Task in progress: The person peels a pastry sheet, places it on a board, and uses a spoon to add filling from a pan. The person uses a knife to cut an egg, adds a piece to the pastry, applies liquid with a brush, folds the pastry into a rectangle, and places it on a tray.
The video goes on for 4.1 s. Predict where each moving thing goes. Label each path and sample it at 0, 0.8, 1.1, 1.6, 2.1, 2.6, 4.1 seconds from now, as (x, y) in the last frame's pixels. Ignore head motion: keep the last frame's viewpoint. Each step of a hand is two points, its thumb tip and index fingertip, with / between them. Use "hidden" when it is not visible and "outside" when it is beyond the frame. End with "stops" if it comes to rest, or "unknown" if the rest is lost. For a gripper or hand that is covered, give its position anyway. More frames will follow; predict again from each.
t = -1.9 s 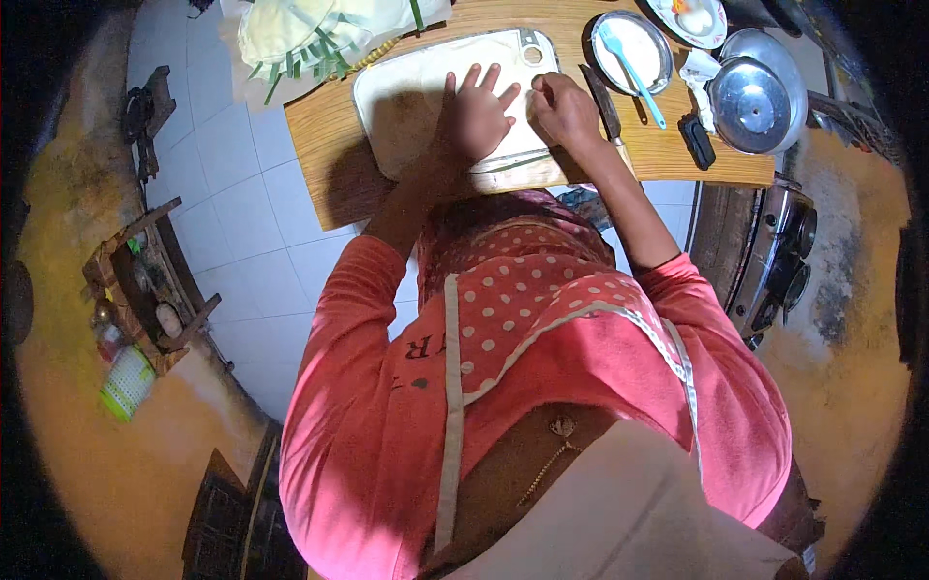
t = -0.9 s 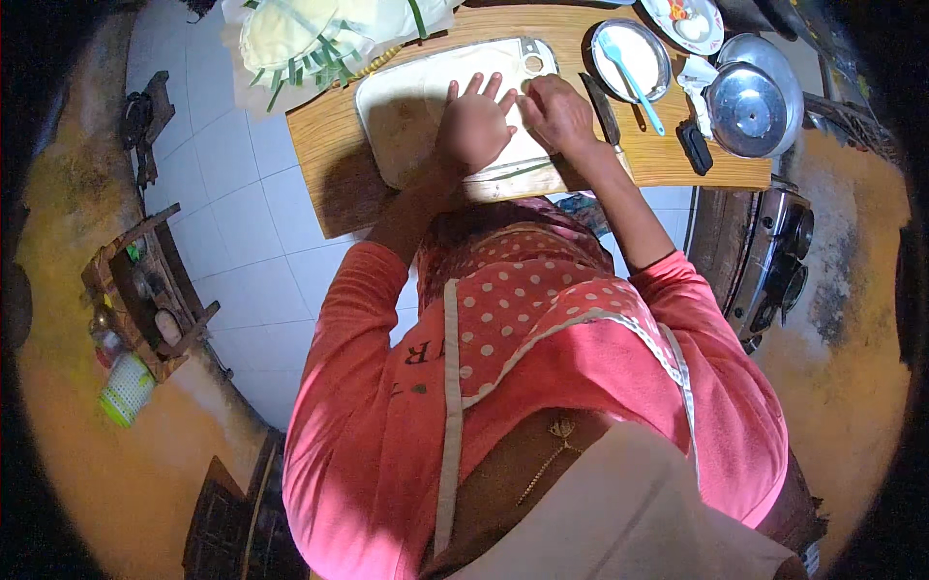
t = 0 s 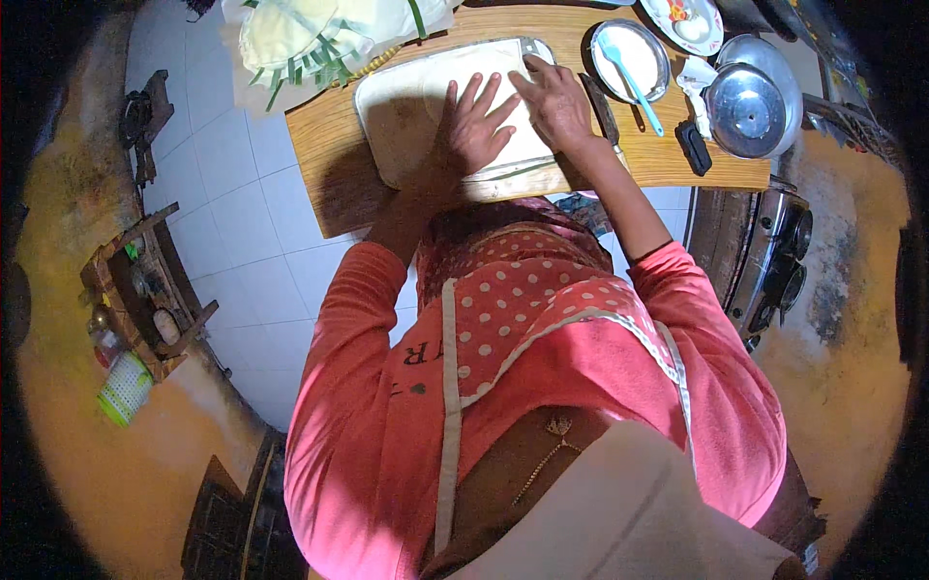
thin round pastry sheet: (485, 104) (469, 110) (471, 109) (472, 112) (473, 112) (476, 111) (466, 110)
left hand: (512, 130)/(518, 97) (460, 154)/(460, 137) (457, 149)/(457, 135) (448, 177)/(450, 157) (470, 190)/(474, 167) (498, 206)/(509, 192) (396, 125)/(389, 98)
right hand: (538, 95)/(517, 72) (500, 128)/(484, 112) (512, 136)/(503, 128) (516, 158)/(498, 144) (533, 109)/(521, 100) (531, 84)/(536, 81) (825, 96)/(829, 89)

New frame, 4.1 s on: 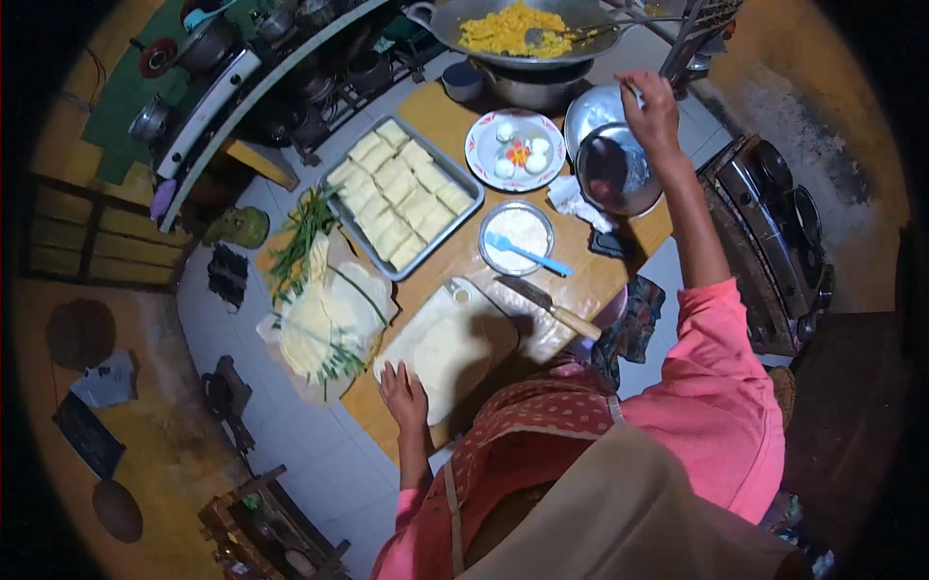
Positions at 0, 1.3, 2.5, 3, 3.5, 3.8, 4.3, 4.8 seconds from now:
metal spoon: hidden (569, 38) (539, 53) (537, 52) (512, 63) (522, 65) (515, 48) (522, 52)
left hand: (414, 378)/(400, 362) (399, 389)/(393, 376) (385, 318)/(384, 309) (384, 342)/(384, 333) (392, 341)/(391, 330) (391, 336)/(390, 325) (390, 338)/(389, 328) (397, 331)/(398, 321)
right hand: (626, 88)/(620, 78) (581, 39)/(582, 35) (560, 59)/(542, 49) (554, 55)/(556, 51) (516, 65)/(522, 65) (530, 59)/(534, 63) (527, 49)/(516, 46) (573, 39)/(570, 38)

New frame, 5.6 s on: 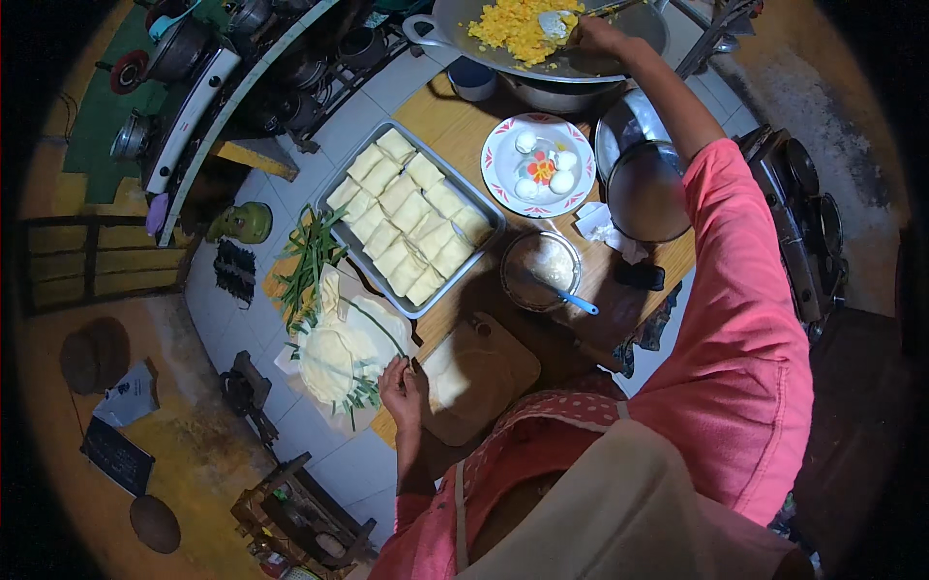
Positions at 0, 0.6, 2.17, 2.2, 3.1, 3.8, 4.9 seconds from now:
metal spoon: (557, 46) (577, 47) (492, 374) (493, 375) (503, 365) (492, 393) (501, 368)
left hand: (407, 372)/(406, 360) (409, 370)/(407, 360) (482, 398)/(475, 386) (482, 398)/(475, 386) (465, 399)/(462, 385) (468, 394)/(463, 371) (470, 390)/(461, 371)
right hand: (572, 41)/(571, 40) (604, 51)/(592, 48) (527, 375)/(520, 370) (525, 375)/(519, 371) (533, 367)/(525, 358) (534, 385)/(520, 381) (535, 370)/(524, 363)

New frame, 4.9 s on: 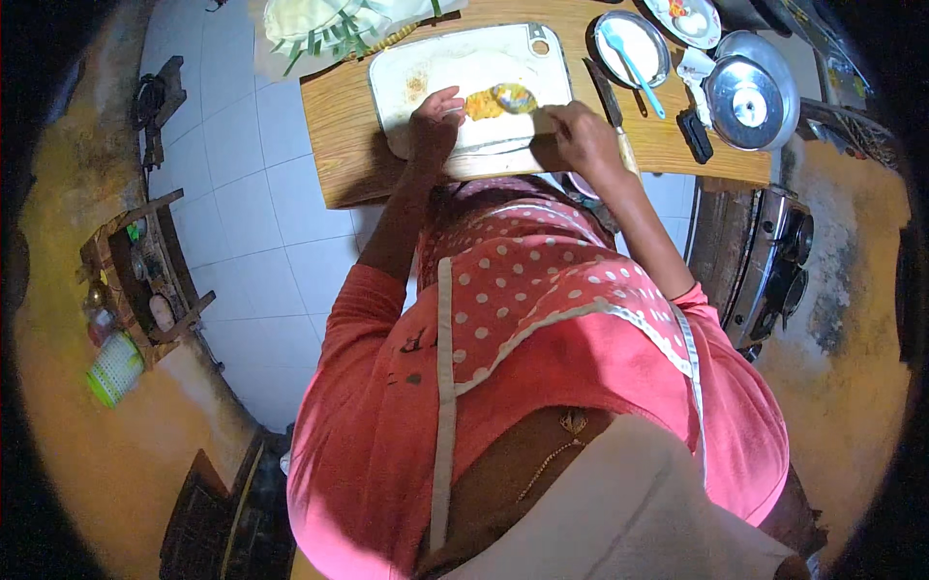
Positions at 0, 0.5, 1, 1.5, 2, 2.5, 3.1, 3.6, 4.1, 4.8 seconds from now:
metal spoon: (523, 101) (497, 116) (491, 113) (522, 114) (515, 96) (504, 111) (521, 93) (507, 127) (500, 115) (501, 112)
right hand: (560, 127)/(551, 114) (531, 137)/(524, 126) (522, 141)/(512, 129) (550, 135)/(544, 125) (548, 122)/(542, 108) (546, 134)/(530, 117) (552, 120)/(546, 105) (540, 149)/(533, 131) stops

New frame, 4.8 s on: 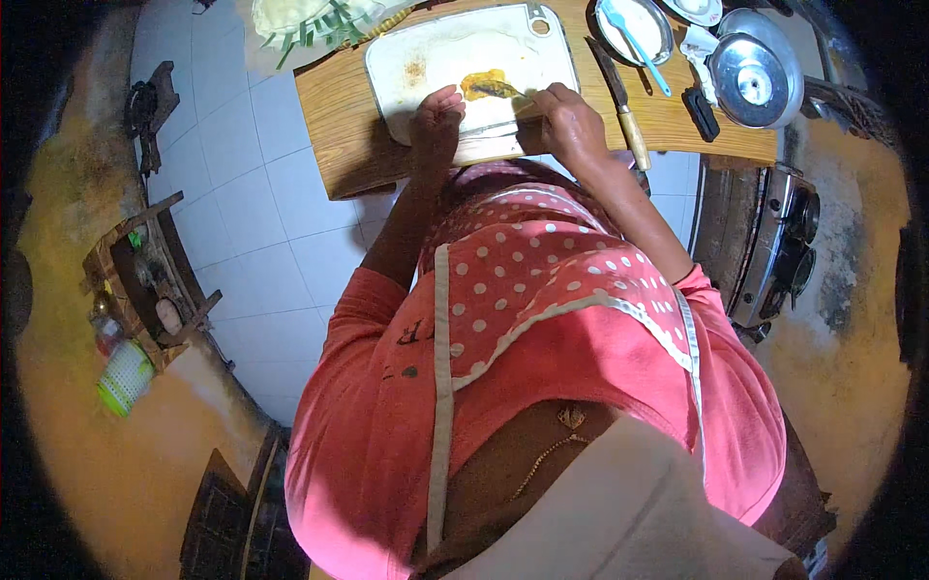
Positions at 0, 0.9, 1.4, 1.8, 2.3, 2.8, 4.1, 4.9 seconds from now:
metal spoon: (504, 91) (522, 79) (723, 13) hidden (516, 85) (503, 101) hidden hidden
left hand: (458, 108)/(452, 90) (444, 111)/(446, 95) (429, 102)/(430, 89) (422, 97)/(421, 89) (445, 106)/(440, 84) (458, 106)/(457, 87) (444, 110)/(447, 96) (364, 63)/(362, 52)
right hand: (548, 121)/(538, 107) (568, 99)/(558, 90) unknown

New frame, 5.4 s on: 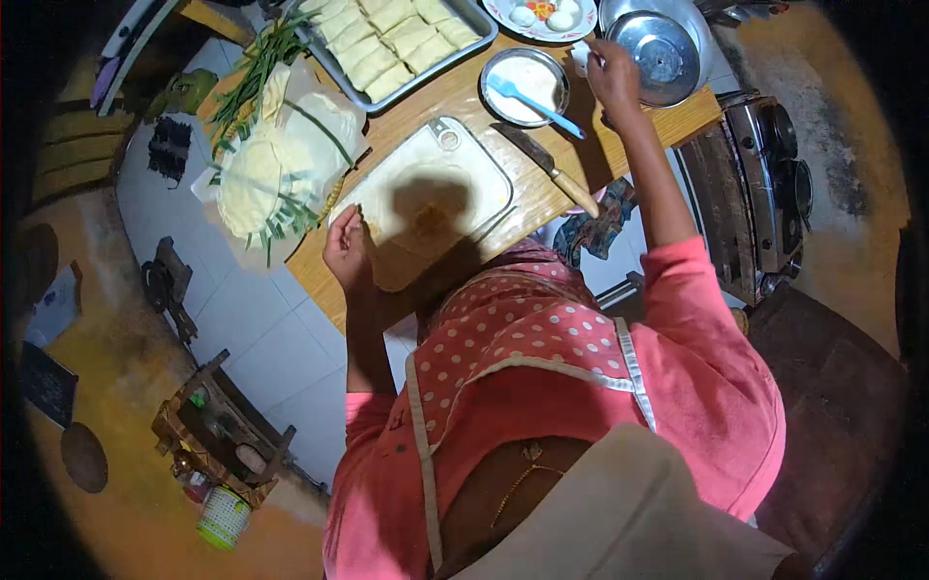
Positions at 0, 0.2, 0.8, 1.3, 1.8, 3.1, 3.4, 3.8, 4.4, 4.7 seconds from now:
peeled boiled egg: (560, 20) (563, 18) (547, 16) (511, 35) (362, 261) (339, 227) (345, 223) stops
knife with wooden handle: (550, 170) (550, 170) (550, 170) (550, 170) (544, 151) (394, 232) (381, 239) (368, 234) (372, 236) (365, 232)
left hand: (355, 221)/(351, 208) (363, 227)/(356, 214) (369, 235)/(366, 225) (399, 232)/(410, 218) (372, 248)/(361, 234) (360, 218)/(348, 206) stops
right hand: (586, 58)/(585, 43) (550, 25)/(550, 8) (545, 21)/(554, 12) (507, 57)/(507, 34) (553, 166)/(549, 140) (416, 246)/(402, 217) (409, 256)/(388, 230) stops

